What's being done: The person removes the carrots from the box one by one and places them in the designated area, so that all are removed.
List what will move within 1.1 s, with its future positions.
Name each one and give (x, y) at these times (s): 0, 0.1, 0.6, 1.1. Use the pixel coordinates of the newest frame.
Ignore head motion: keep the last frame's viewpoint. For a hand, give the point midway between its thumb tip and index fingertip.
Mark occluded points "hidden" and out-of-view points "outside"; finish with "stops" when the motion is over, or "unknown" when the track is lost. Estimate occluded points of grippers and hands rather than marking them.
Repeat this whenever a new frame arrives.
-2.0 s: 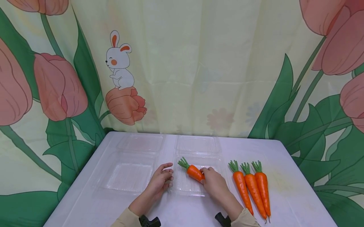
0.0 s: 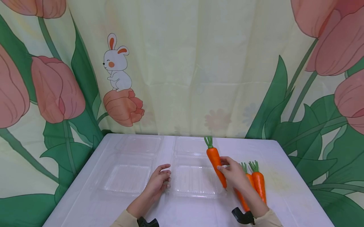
orange carrot with green top: (216, 163) (218, 163) (228, 165) (241, 168)
right hand: (221, 164) (223, 164) (233, 166) (246, 169)

